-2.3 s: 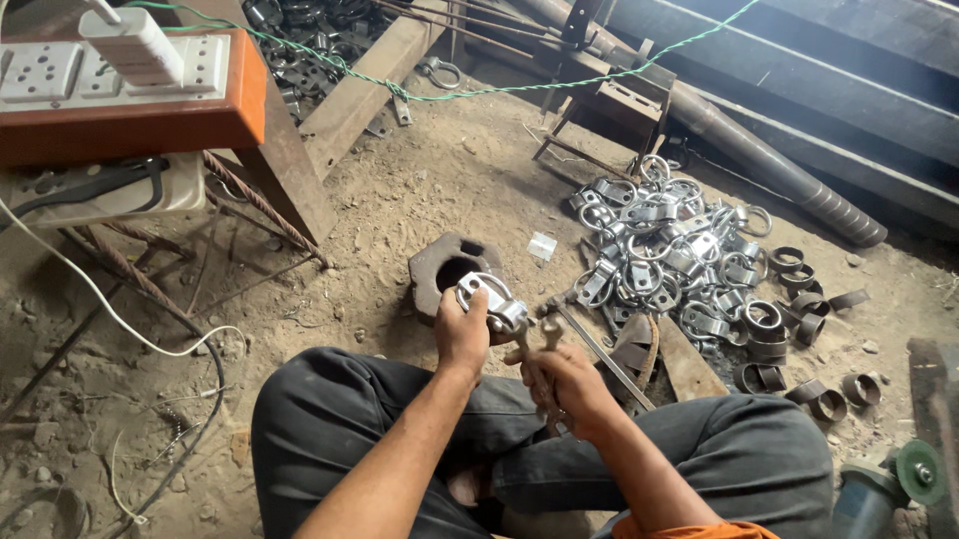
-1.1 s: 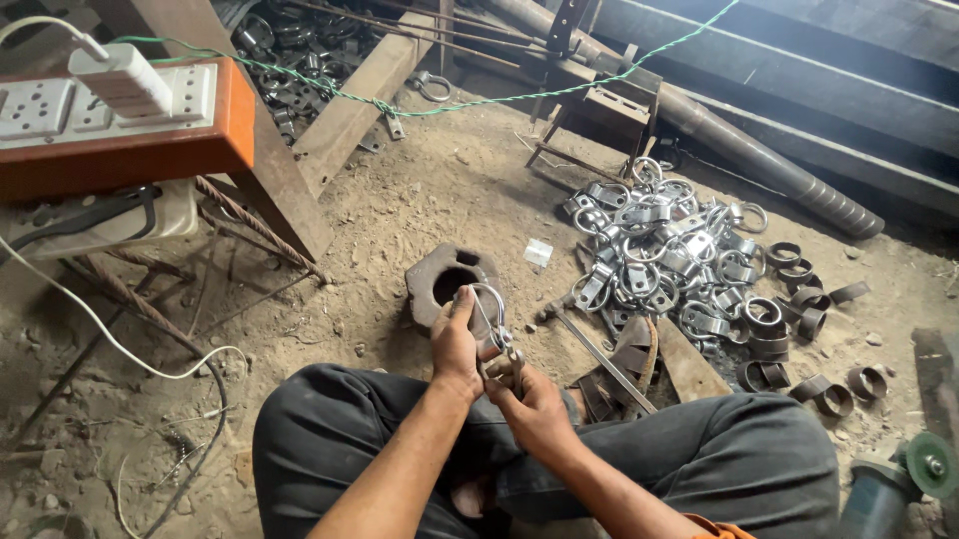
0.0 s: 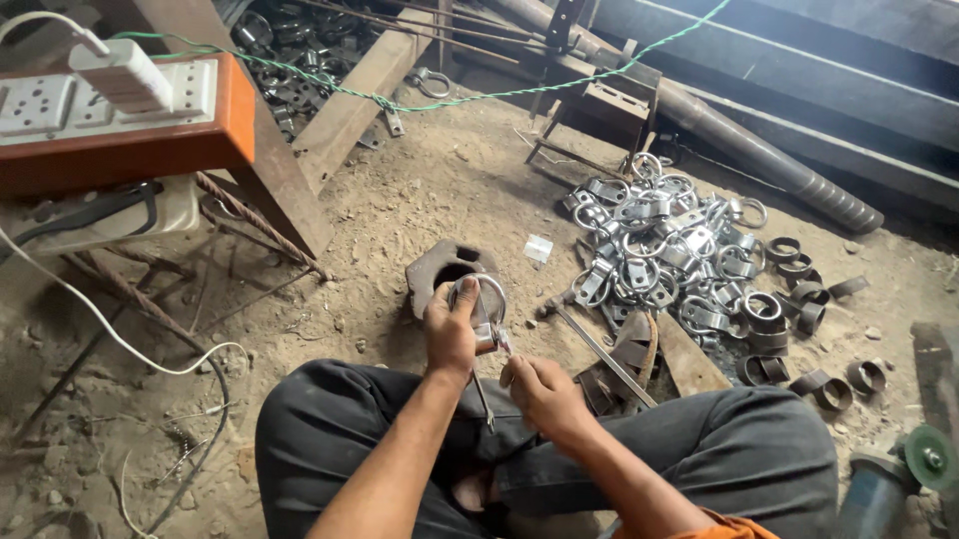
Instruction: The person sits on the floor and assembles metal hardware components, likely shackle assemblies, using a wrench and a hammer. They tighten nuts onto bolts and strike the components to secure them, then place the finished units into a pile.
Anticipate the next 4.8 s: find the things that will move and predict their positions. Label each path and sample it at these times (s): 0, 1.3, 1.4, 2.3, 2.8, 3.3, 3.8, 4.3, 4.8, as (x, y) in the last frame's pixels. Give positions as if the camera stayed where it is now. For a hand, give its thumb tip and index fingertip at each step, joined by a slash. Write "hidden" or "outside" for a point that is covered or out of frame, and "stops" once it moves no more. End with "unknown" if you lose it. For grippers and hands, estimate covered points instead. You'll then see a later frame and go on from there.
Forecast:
shiny steel ring with bolted bracket: (485, 313) (479, 308) (477, 312) (481, 311) (514, 354) (520, 363) (492, 320) (494, 322) (510, 344)
short open-ended wrench: (511, 356) (509, 360) (531, 361) (525, 382) (539, 380) (543, 391) (515, 377) (528, 366) (534, 374)
long dark open-ended wrench: (482, 395) (485, 395) (478, 399) (482, 396) (470, 431) (463, 435) (481, 407) (486, 411) (480, 428)
left hand: (469, 277)/(476, 291) (456, 273)/(463, 294) (459, 274)/(472, 288) (460, 277)/(472, 295) (517, 309)/(532, 328) (529, 322)/(542, 337) (476, 280)/(487, 293) (477, 282)/(496, 293) (510, 302)/(521, 317)
right hand: (515, 359)/(508, 385) (520, 367)/(520, 397) (533, 363)/(540, 395) (530, 360)/(530, 400) (531, 384)/(562, 392) (537, 394)/(566, 415) (516, 375)/(517, 413) (528, 366)/(550, 392) (532, 377)/(560, 389)

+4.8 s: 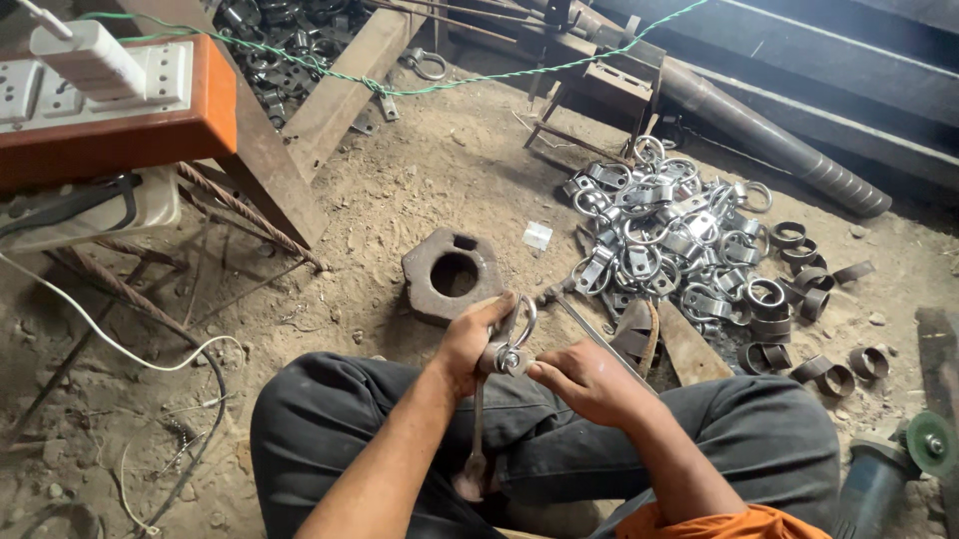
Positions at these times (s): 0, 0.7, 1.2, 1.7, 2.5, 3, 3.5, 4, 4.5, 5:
shiny steel ring with bolted bracket: (509, 335) (487, 306) (507, 332) (493, 304) (512, 338) (481, 314) (470, 301) (453, 287) (520, 327) (508, 317)
short open-ended wrench: (533, 365) (533, 348) (530, 362) (529, 362) (534, 371) (508, 367) (520, 352) (529, 338) (560, 321) (558, 323)
long dark open-ended wrench: (478, 421) (479, 391) (475, 420) (482, 389) (464, 426) (480, 408) (484, 386) hidden hidden hidden
left hand: (509, 292)/(521, 307) (464, 269)/(476, 289) (506, 288)/(520, 303) (469, 271)/(480, 290) (512, 297)/(527, 310) (460, 275)/(474, 282) (437, 273)/(453, 274) (406, 267)/(427, 270) (524, 306)/(519, 315) (516, 305)/(504, 306)
right hand: (531, 369)/(560, 381) (535, 349)/(551, 384) (530, 364)/(560, 380) (534, 353)/(538, 390) (526, 370)/(556, 380) (512, 358)/(522, 393) (494, 380)/(491, 364) (527, 354)/(537, 336) (520, 346)/(542, 301) (526, 351)/(547, 333)

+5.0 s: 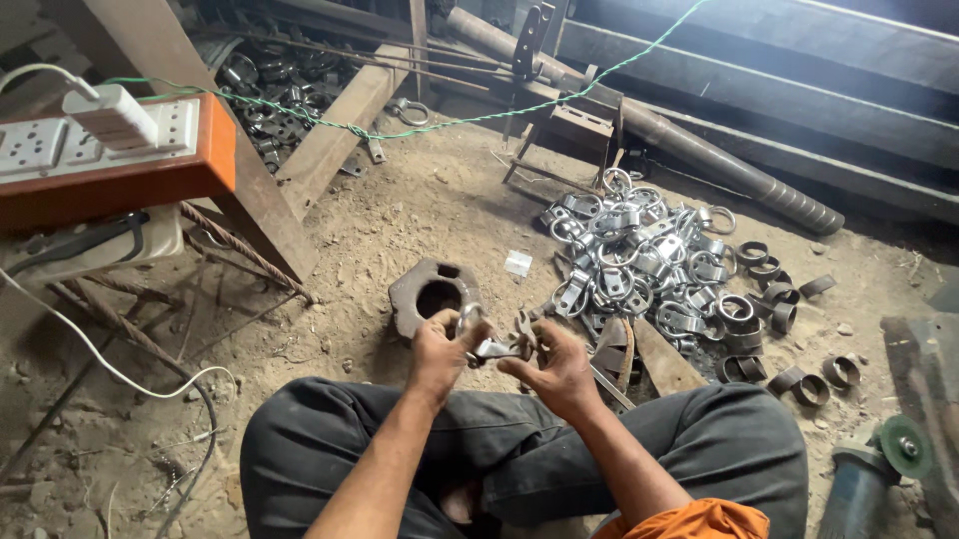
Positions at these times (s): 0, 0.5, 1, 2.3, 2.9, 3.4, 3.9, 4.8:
shiny steel ring with bolted bracket: (482, 335) (463, 323) (461, 324) (456, 321) (464, 319) (510, 383) (534, 377) (491, 350)
short open-ended wrench: (529, 338) (549, 331) (545, 334) (541, 347) (560, 330) (577, 327) (594, 335) (524, 368)
left hand: (489, 323)/(479, 326) (402, 294)/(413, 328) (391, 291)/(407, 322) (399, 288)/(427, 311) (418, 292)/(444, 295) (491, 330)/(502, 357) (511, 345)/(553, 382) (459, 312)/(501, 317)
right hand: (500, 367)/(519, 350) (523, 343)/(516, 338) (520, 346)/(512, 339) (514, 353)/(505, 352) (534, 341)/(525, 329) (563, 347)/(550, 345) (569, 318)/(561, 321) (496, 408)/(496, 334)

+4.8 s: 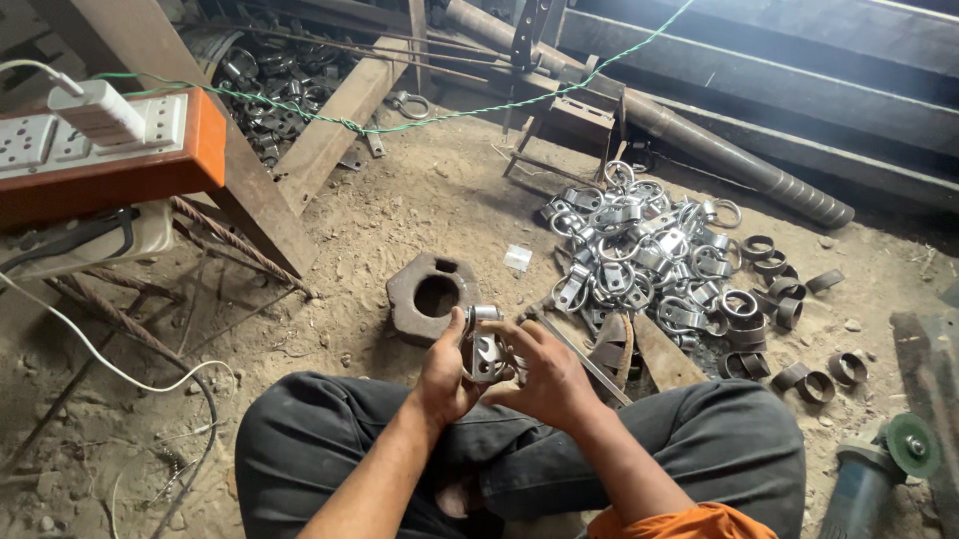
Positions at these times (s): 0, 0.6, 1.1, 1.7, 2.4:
shiny steel ring with bolted bracket: (484, 346) (513, 355) (496, 357) (476, 330) (481, 366)
short open-ended wrench: (517, 364) (574, 329) (582, 343) (512, 347) (510, 361)
left hand: (453, 308)/(495, 312) (492, 327)/(529, 331) (477, 319)/(517, 333) (458, 310)/(486, 307) (490, 319)/(505, 349)
right hand: (488, 404)/(488, 330) (556, 312)/(544, 312) (593, 297)/(566, 321) (515, 344)/(503, 359) (518, 364)/(518, 375)

